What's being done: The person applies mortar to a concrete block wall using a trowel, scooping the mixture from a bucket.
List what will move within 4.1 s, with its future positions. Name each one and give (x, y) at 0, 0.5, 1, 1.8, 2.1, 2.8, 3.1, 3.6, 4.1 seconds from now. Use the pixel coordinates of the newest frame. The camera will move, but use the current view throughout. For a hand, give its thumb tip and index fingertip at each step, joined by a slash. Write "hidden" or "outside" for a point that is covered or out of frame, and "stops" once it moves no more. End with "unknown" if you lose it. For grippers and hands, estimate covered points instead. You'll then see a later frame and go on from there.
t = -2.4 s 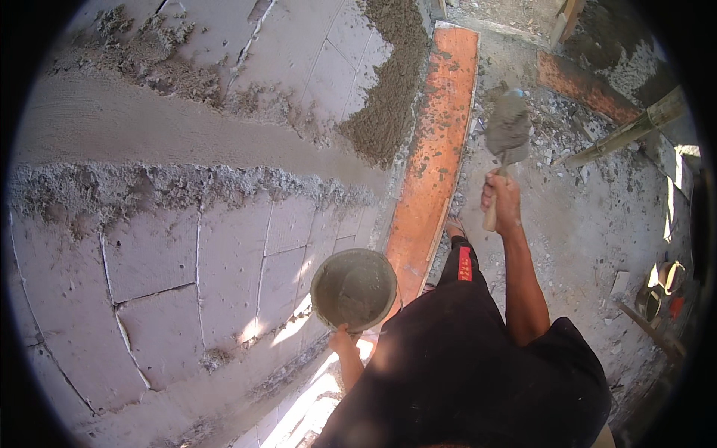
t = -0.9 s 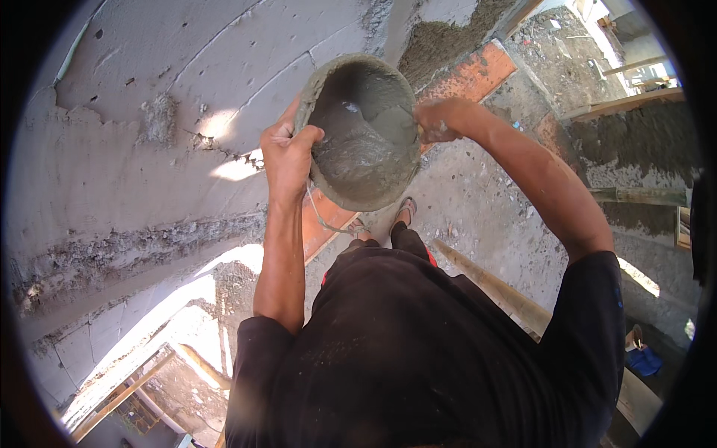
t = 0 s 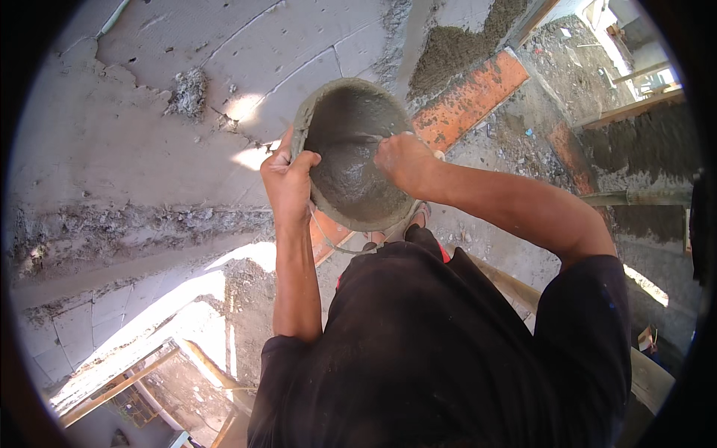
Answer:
round mortar bucket: (354, 155) (352, 163) (354, 192) (344, 183) (347, 181) (335, 179) (335, 167) (333, 193) (333, 181)
wooden-handled steel trowel: (361, 141) (365, 97) (365, 226) (378, 181) (373, 188) (363, 152) (351, 142) (341, 234) (342, 194)
left hand: (314, 154)/(303, 125) (314, 164)/(306, 132) (327, 174)/(326, 138) (306, 184)/(295, 151) (307, 184)/(297, 153) (288, 181)/(274, 147) (287, 165)/(273, 133) (293, 196)/(285, 166) (279, 182)/(269, 153)
right hand: (399, 163)/(400, 162) (413, 110)/(408, 101) (387, 233)/(401, 220) (415, 202)/(421, 191) (419, 197)/(416, 187) (415, 166)/(419, 160) (395, 164)/(396, 154) (366, 230)/(371, 250) (380, 199)/(378, 194)

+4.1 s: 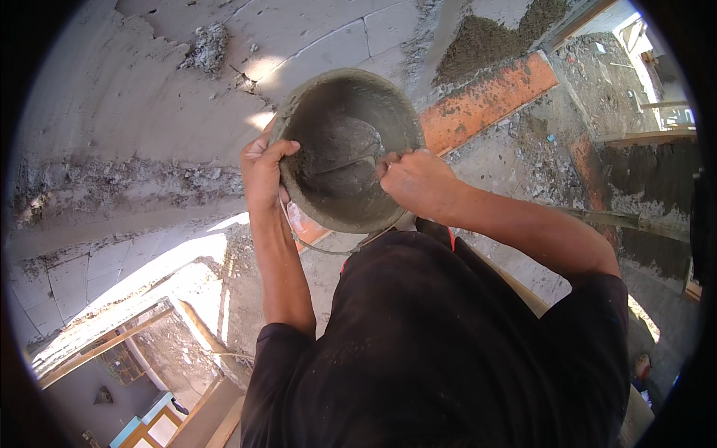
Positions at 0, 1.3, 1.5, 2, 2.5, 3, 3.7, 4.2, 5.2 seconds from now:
round mortar bucket: (348, 150) (353, 145) (354, 145) (354, 139) (342, 136) (349, 153) (334, 148) (318, 143) (358, 128)
wooden-handled steel trowel: (356, 165) (341, 161) (341, 155) (347, 101) (343, 117) (357, 194) (340, 154) (326, 175) (394, 90)
left hand: (292, 143)/(287, 114) (287, 136)/(284, 101) (291, 135)/(284, 100) (296, 129)/(289, 104) (290, 126)/(283, 104) (307, 125)/(307, 103) (282, 143)/(278, 115) (263, 137)/(264, 108) (312, 115)/(302, 86)
right hand: (394, 176)/(393, 170) (397, 154)/(393, 150) (394, 164)/(394, 164) (387, 148)/(389, 148) (393, 135)/(395, 134) (376, 194)/(400, 197) (381, 163)/(380, 158) (372, 191)/(370, 188) (427, 116)/(432, 113)

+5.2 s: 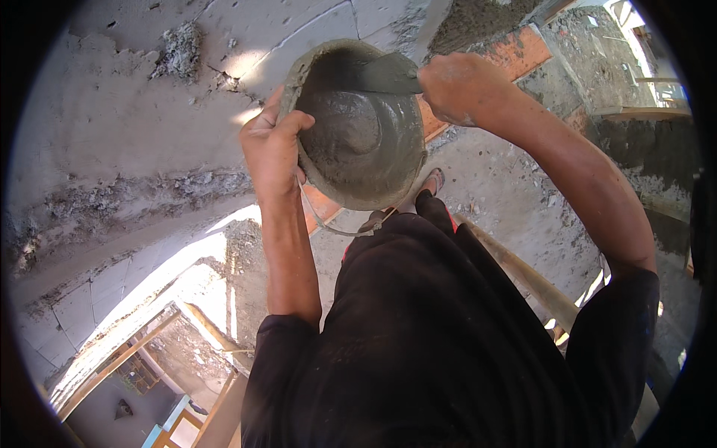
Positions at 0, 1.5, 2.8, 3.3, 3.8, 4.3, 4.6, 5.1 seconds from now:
round mortar bucket: (354, 124) (364, 131) (354, 116) (311, 134) (369, 101) (403, 98) (384, 112) (394, 104)
wooden-handled steel trowel: (390, 77) (387, 157) (581, 149) outside (388, 100) (394, 136) (392, 154) (411, 130)
left hand: (302, 115)/(287, 83) (316, 123)/(307, 92) (300, 121)/(297, 114) (260, 151)/(255, 139) (320, 106)/(310, 83) (365, 77)/(359, 49) (326, 104)/(332, 93) (347, 93)/(334, 69)
right hand: (428, 105)/(433, 100) (417, 172)/(428, 167) (557, 141)/(552, 147) (406, 2)/(415, 3) (421, 136)/(420, 133) (427, 166)/(435, 165) (426, 191)/(434, 193) (421, 182)/(427, 185)

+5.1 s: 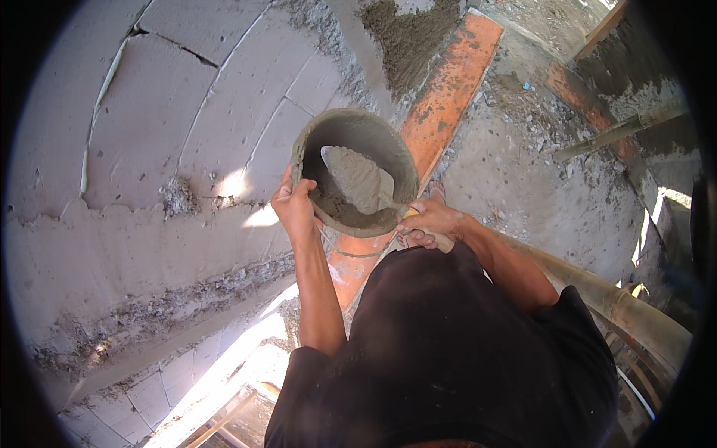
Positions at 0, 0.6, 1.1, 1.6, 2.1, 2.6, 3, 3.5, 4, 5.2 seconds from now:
round mortar bucket: (354, 172) (325, 194) (334, 176) (386, 100) (386, 116) (370, 145) (372, 137) (341, 170) (373, 146) (393, 109)
wooden-handled steel trowel: (375, 189) (581, 123) (383, 45) (391, 79) (404, 157) (389, 169) (452, 109) (566, 110) (406, 36) (412, 140)
left hand: (310, 183)/(296, 164) (287, 223)/(281, 217) (293, 208)/(295, 210) (344, 114)/(333, 101) (345, 113)/(345, 107) (330, 149)/(325, 133) (330, 151)/(318, 136) (306, 199)/(298, 196) (341, 173)/(332, 172) (355, 120)/(347, 109)
right hand: (401, 230)/(409, 230) (552, 107)/(550, 111) (389, 77)/(390, 70) (433, 88)/(434, 88) (451, 171)/(451, 173) (425, 199)/(431, 200) (463, 147)/(469, 153) (543, 96)/(538, 101) (428, 66)/(426, 61) (451, 161)/(456, 162)

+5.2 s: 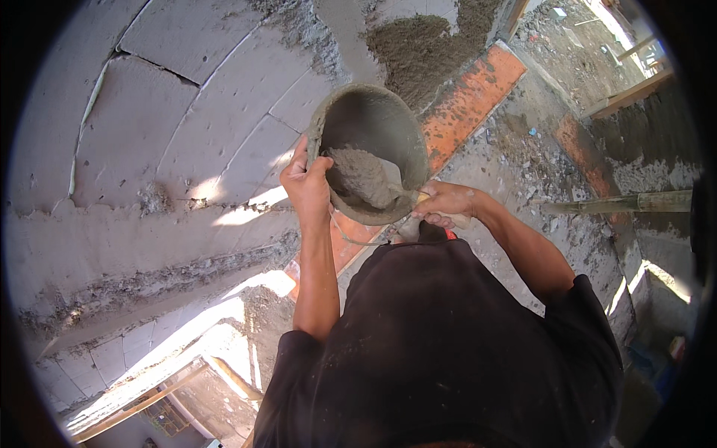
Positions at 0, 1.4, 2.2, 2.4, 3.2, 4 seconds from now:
round mortar bucket: (367, 153) (365, 157) (441, 105) (411, 118) (361, 145) (337, 171)
wooden-handled steel trowel: (382, 185) (456, 22) (429, 141) (407, 158) (495, 110) (412, 41)
left hand: (325, 159)/(323, 144) (333, 171)/(327, 171) (409, 96)/(412, 88) (378, 116)/(379, 104) (313, 160)/(309, 151) (295, 198)/(290, 194)
right hand: (414, 215)/(420, 216) (438, 39)/(440, 42) (459, 167)/(463, 167) (437, 189)/(439, 191) (485, 144)/(485, 147) (410, 81)/(416, 72)

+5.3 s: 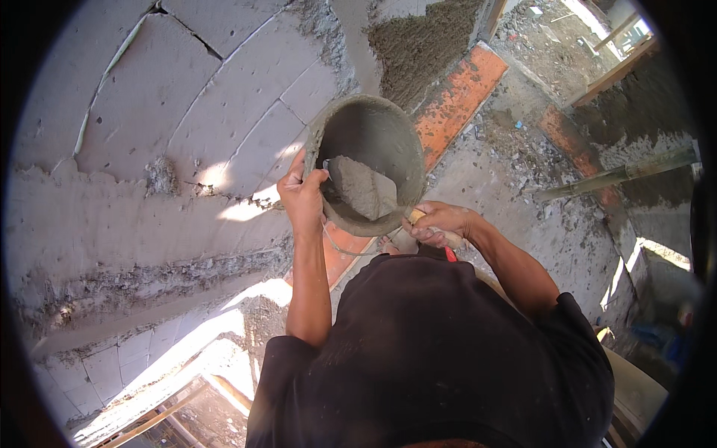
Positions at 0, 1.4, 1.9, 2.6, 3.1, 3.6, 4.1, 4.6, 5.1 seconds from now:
round mortar bucket: (364, 165) (331, 190) (372, 121) (358, 144) (317, 178) (308, 189) (369, 152) (331, 183) (285, 188)
wooden-handled steel trowel: (379, 195) (371, 81) (401, 103) (379, 160) (555, 123) (397, 32) (361, 160) (363, 154) (301, 222)
left hand: (321, 171)/(319, 157) (294, 221)/(282, 209) (329, 131)/(328, 125) (315, 152)/(313, 140) (275, 195)/(270, 184) (269, 211)/(262, 204) (328, 161)/(321, 167) (297, 188)/(292, 194) (243, 205)/(246, 199)
right hand: (415, 231)/(418, 231) (388, 120)/(384, 108) (430, 134)/(432, 132) (400, 204)/(405, 206) (523, 117)/(523, 120) (375, 61)/(383, 59) (395, 174)/(395, 172) (383, 189)/(390, 185) (335, 262)/(338, 259)

